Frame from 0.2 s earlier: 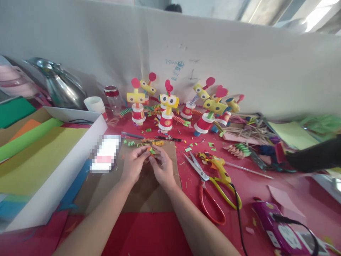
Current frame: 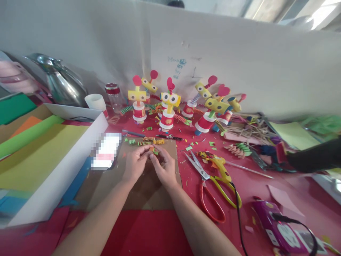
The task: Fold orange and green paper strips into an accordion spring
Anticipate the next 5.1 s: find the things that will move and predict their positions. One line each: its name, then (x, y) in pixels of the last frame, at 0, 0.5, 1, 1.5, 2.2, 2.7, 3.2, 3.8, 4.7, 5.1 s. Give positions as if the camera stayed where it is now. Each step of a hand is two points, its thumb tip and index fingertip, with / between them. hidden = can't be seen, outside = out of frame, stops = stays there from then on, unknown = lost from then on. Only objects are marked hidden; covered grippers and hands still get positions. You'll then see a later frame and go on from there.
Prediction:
right hand: (152, 155)/(153, 145) (156, 153)/(153, 146) (157, 151)/(155, 146) (155, 152)/(152, 147) (153, 155)/(149, 153) (153, 154)/(152, 149) (152, 155)/(152, 152) (153, 152)/(152, 151) (154, 152)/(152, 148) (153, 153)/(152, 148)

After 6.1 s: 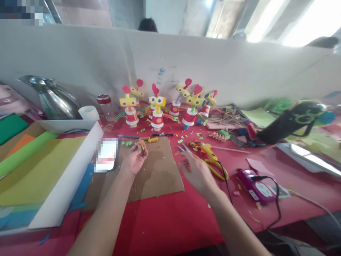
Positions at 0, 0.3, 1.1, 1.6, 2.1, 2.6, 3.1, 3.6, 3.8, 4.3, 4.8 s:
scissors with red and yellow handles: (196, 161) (196, 161) (198, 168) (170, 171) (170, 170) (169, 171) (170, 169) (170, 168) (171, 168) (175, 167) (192, 165)
right hand: (181, 165)/(178, 156) (206, 180)/(202, 169) (203, 181)/(202, 167) (172, 184)/(172, 167) (174, 184)/(172, 167) (173, 183)/(170, 168) (175, 182)/(171, 165) (172, 179)/(171, 164) (174, 179)/(171, 164) (180, 178)/(176, 163) (193, 167)/(189, 161)

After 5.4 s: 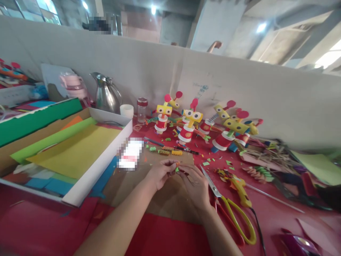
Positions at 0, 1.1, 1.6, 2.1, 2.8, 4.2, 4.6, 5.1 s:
orange and green folded paper strips: (176, 169) (182, 163) (183, 166) (184, 167) (179, 162) (186, 166) (186, 165) (184, 168)
left hand: (179, 164)/(178, 162) (184, 167)/(181, 161) (184, 168)/(181, 163) (186, 168)/(182, 163) (181, 163)/(178, 160) (186, 167)/(183, 163) (186, 168)/(183, 163) (187, 170)/(183, 167)
right hand: (182, 172)/(178, 168) (185, 168)/(183, 162) (183, 169)/(181, 165) (184, 168)/(181, 165) (190, 167)/(185, 164) (188, 168)/(187, 167) (188, 168)/(185, 165) (186, 170)/(185, 167)

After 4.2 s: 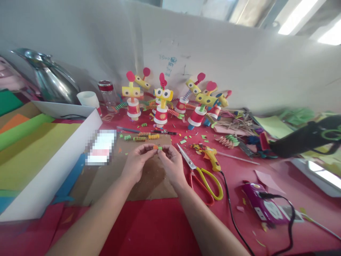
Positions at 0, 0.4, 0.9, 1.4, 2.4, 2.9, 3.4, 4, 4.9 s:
orange and green folded paper strips: (158, 149) (158, 148) (157, 151) (154, 147) (156, 152) (150, 147) (147, 146) (153, 148) (154, 149)
yellow hot glue gun: (210, 154) (210, 154) (210, 154) (210, 154) (210, 154) (211, 153) (210, 151) (198, 153) (190, 154)
left hand: (157, 149)/(155, 146) (157, 150)/(154, 147) (157, 152)/(155, 151) (156, 150)/(157, 144) (162, 155)/(162, 150) (155, 148)/(153, 144) (152, 147)/(150, 144) (157, 152)/(156, 146) (153, 146)/(156, 146)
right hand: (159, 150)/(159, 150) (159, 150)/(157, 148) (158, 153)/(158, 149) (158, 149)/(157, 147) (160, 150)/(162, 150) (207, 154)/(210, 152) (203, 158)/(208, 155) (190, 158)/(191, 164) (185, 159)/(190, 164)

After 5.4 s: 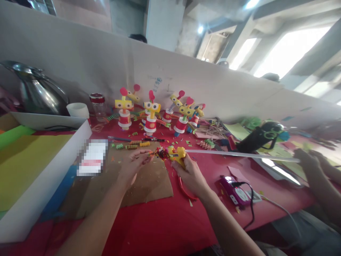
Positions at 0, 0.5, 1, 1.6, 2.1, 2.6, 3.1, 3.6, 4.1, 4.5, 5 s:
yellow hot glue gun: (177, 154) (176, 154) (176, 154) (176, 154) (179, 155) (176, 155) (182, 152) (195, 153) (197, 156) stops
right hand: (173, 162)/(176, 163) (173, 162)/(176, 162) (173, 162)/(176, 163) (173, 163)/(176, 163) (176, 162)/(177, 163) (173, 163)/(176, 164) (178, 158)/(179, 160) (194, 155)/(197, 159) (155, 159)/(155, 159) stops

